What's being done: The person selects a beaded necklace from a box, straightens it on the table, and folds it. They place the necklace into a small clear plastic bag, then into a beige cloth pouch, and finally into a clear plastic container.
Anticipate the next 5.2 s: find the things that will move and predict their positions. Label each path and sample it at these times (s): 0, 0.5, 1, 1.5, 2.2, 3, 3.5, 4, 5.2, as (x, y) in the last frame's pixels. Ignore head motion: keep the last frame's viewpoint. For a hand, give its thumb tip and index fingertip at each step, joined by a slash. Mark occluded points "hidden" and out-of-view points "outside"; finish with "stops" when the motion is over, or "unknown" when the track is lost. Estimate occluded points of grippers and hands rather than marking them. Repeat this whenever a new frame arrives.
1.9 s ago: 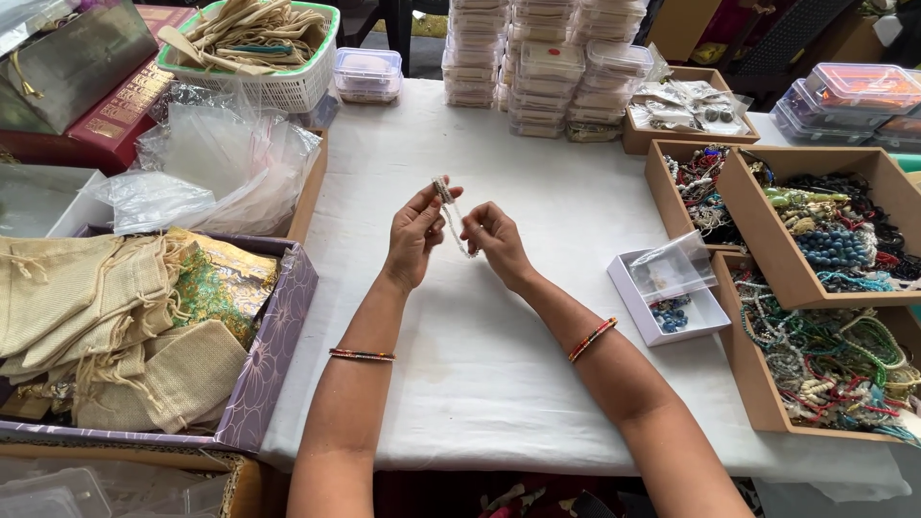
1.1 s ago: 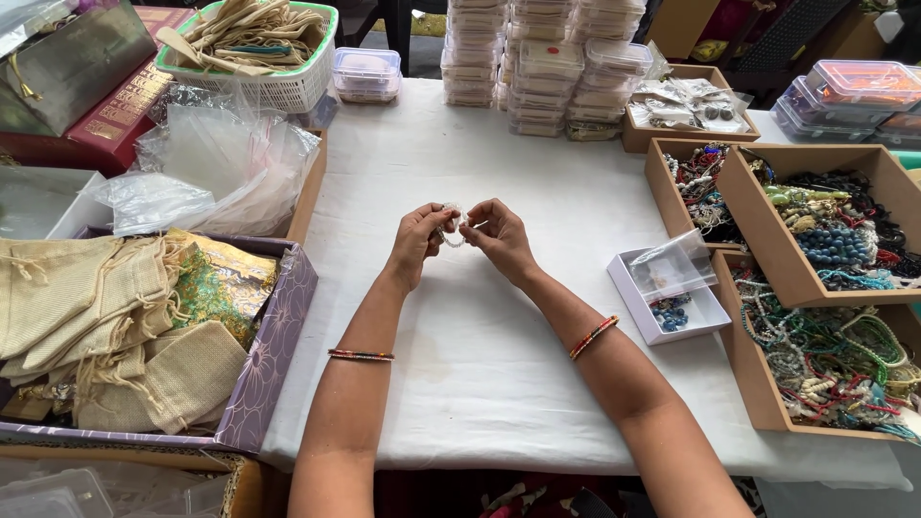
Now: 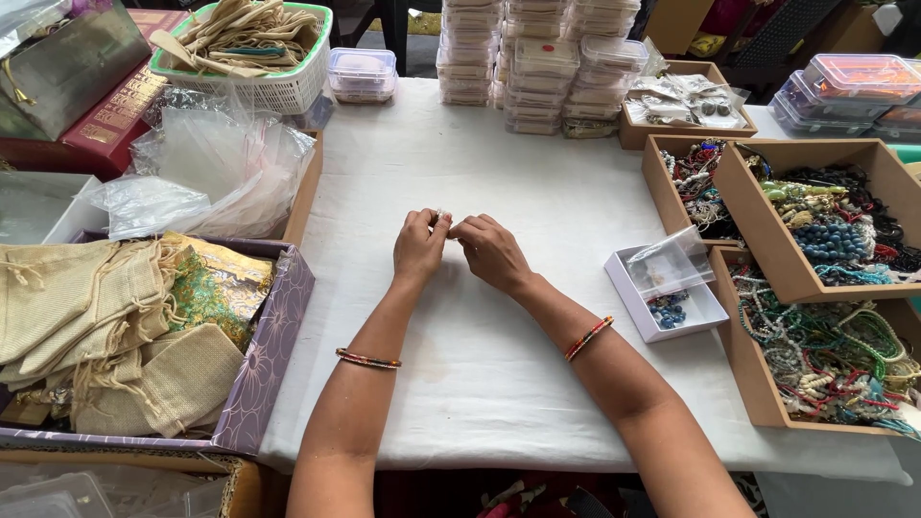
left hand: (448, 215)/(441, 227) (457, 224)/(457, 239) (463, 235)/(459, 225) (456, 218)/(457, 214) (453, 220)/(454, 216) (449, 217)/(450, 213) (449, 217)/(451, 212) (449, 217)/(450, 209) (453, 220)/(456, 218)
right hand: (458, 238)/(452, 236) (455, 234)/(452, 201) (460, 234)/(461, 224) (463, 223)/(456, 211) (466, 223)/(458, 212) (462, 219)/(455, 199) (461, 222)/(450, 206) (459, 225)/(454, 216) (457, 232)/(459, 223)

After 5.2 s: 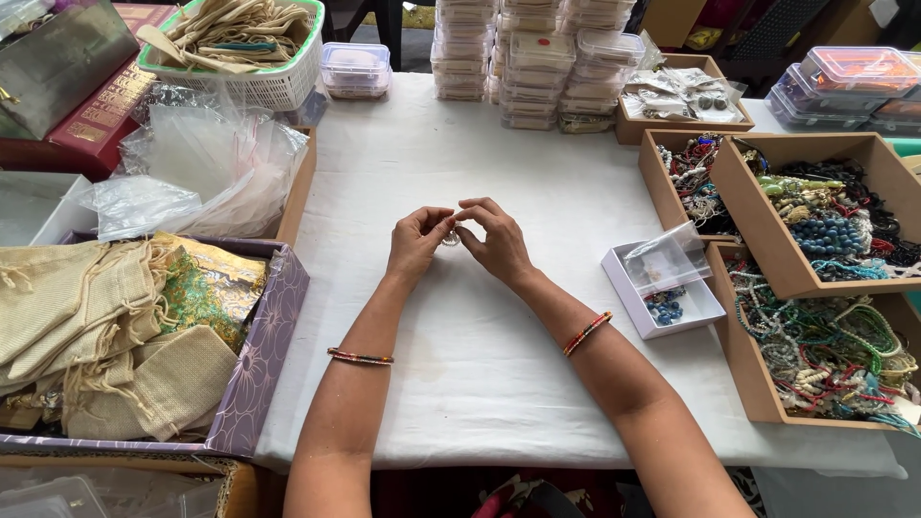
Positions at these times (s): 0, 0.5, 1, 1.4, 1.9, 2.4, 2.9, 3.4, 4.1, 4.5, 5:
white beaded necklace: (450, 235) (451, 232) (454, 229) (456, 234) (454, 240) (457, 243) (459, 240) (468, 221) stops
small clear plastic bag: hidden hidden hidden hidden hidden (182, 134) (337, 95) (425, 197) (439, 252) (434, 227) (413, 199)
left hand: (451, 218)/(454, 215) (449, 213)/(457, 216) (454, 217)/(459, 215) (453, 222)/(451, 219) (345, 177)/(299, 148) (227, 162)/(184, 133) (341, 109)/(342, 102) (441, 226)/(422, 198) (426, 234)/(428, 219) (436, 275)/(435, 236) (420, 220)/(417, 223)
right hand: (456, 229)/(457, 220) (456, 223)/(458, 218) (463, 216)/(460, 195) (459, 224)/(450, 216) (456, 229)/(448, 221) (459, 235)/(449, 226) (461, 231)/(451, 221) (472, 211)/(465, 200) stops

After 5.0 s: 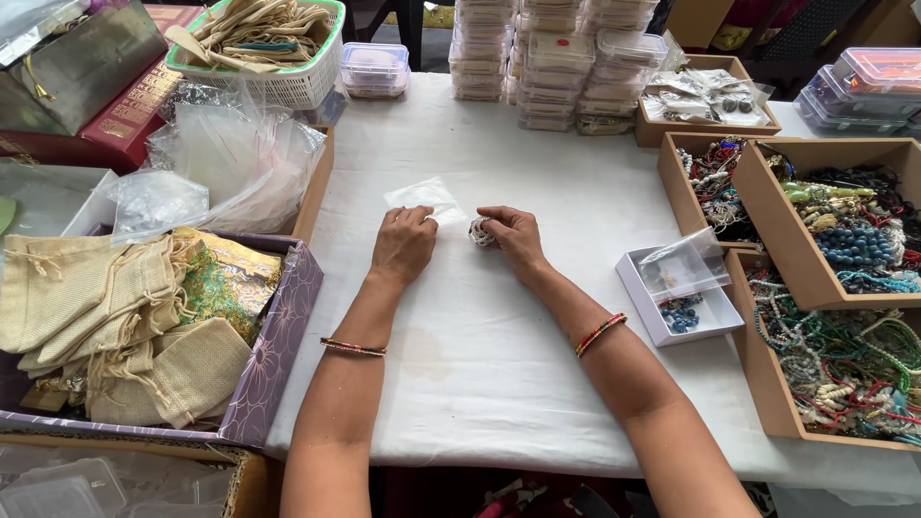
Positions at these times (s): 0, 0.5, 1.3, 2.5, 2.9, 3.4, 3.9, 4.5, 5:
white beaded necklace: (481, 232) (472, 238) (462, 234) (460, 227) (460, 226) (467, 239) (466, 227) (478, 247) (482, 246)
small clear plastic bag: (426, 204) (448, 207) (448, 213) (432, 207) (445, 223) (468, 213) (468, 192) (472, 222) (479, 232)
left hand: (432, 225)/(429, 229) (450, 218)/(437, 210) (452, 245)/(463, 223) (447, 220)/(458, 207) (446, 217)/(454, 201) (464, 217)/(447, 189) (445, 204)/(440, 202) (448, 231)/(437, 209) (465, 237)/(460, 213)
right hand: (485, 222)/(478, 212) (475, 233)/(462, 216) (466, 234)/(464, 217) (465, 246)/(465, 238) (463, 241)/(468, 239) (503, 203)/(501, 201) (486, 216)/(483, 197) (480, 222)/(490, 203) (497, 215)/(496, 215)

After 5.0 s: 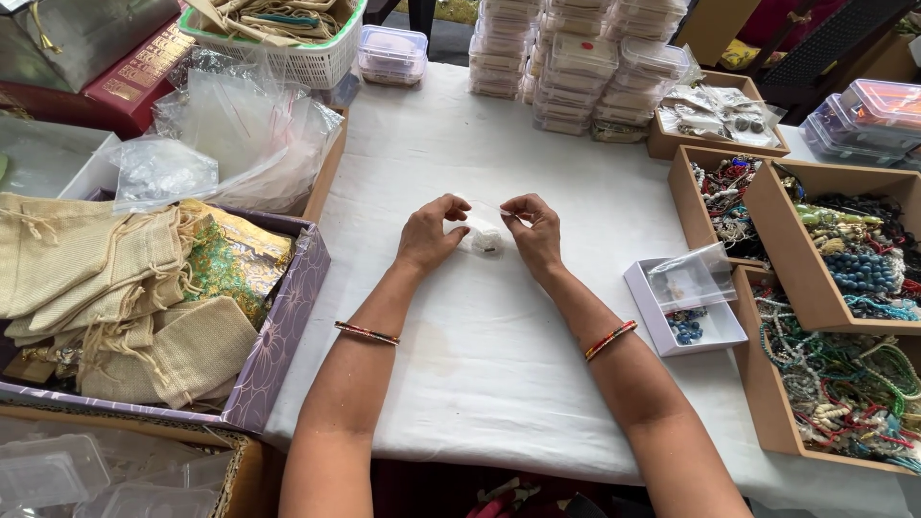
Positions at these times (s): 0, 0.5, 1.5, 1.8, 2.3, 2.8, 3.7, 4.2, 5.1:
white beaded necklace: (485, 242) (483, 242) (478, 238) (479, 239) (477, 230) (477, 234) (474, 231) stops
small clear plastic bag: (484, 227) (478, 232) (476, 234) (470, 230) (473, 227) (478, 213) stops
left hand: (469, 232)/(466, 207) (452, 224)/(459, 230) (453, 232)/(464, 218) (448, 219)/(460, 207) (460, 229)/(466, 217) (478, 219)/(460, 191) (474, 225)/(475, 214) (470, 218)/(451, 190) (478, 226)/(478, 198)
right hand: (503, 212)/(502, 211) (508, 233)/(495, 232) (469, 249)/(475, 235) (473, 250)/(477, 245) (486, 226)/(486, 227) (492, 209)/(491, 215) (495, 205)/(487, 220) (481, 223)/(485, 211) (480, 226)/(490, 187)

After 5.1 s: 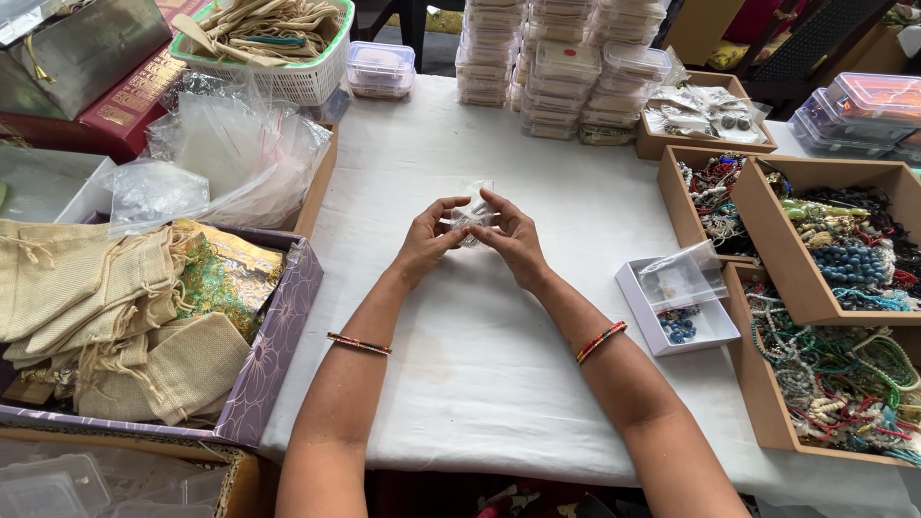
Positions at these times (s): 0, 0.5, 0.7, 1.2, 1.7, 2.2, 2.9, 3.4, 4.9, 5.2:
left hand: (472, 228)/(471, 200) (470, 236)/(471, 201) (469, 234)/(468, 196) (469, 233)/(471, 208) (470, 239)/(472, 209) (467, 238)/(469, 207) (467, 240)/(476, 220) (471, 237)/(471, 201) (463, 222)/(461, 209) (459, 225)/(457, 211)
right hand: (474, 228)/(483, 190) (467, 239)/(479, 190) (469, 233)/(481, 190) (472, 228)/(477, 200) (473, 232)/(477, 205) (471, 228)/(472, 216) (471, 230)/(472, 209) (474, 227)/(472, 231) (467, 229)/(466, 231) (462, 229)/(465, 203)

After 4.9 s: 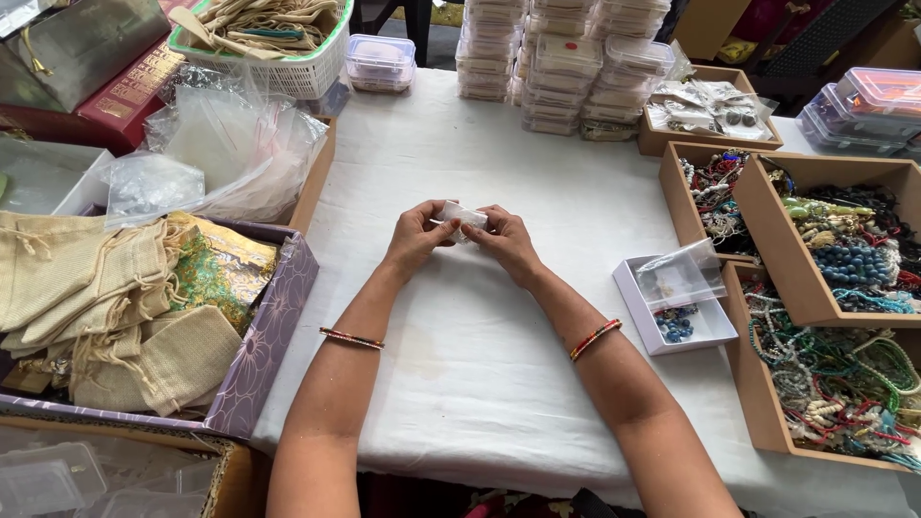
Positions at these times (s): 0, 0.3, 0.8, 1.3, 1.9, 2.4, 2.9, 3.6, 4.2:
beige cloth pouch: (42, 269) (42, 269) (42, 269) (42, 269) (42, 269) (10, 224) (34, 240) (94, 225) (338, 207)
left hand: (460, 219)/(458, 206) (456, 222)/(454, 208) (454, 225)/(449, 190) (448, 220)/(446, 192) (420, 223)/(415, 197) (146, 251)/(93, 229) (80, 269)/(57, 258) (79, 119)/(92, 111) (434, 218)/(410, 189)
right hand: (463, 227)/(464, 228) (458, 226)/(462, 200) (463, 220)/(466, 217) (454, 230)/(459, 223) (453, 227)/(457, 225) (446, 232)/(450, 230) (446, 234)/(450, 229) (444, 233)/(448, 229) (457, 213)/(464, 211)

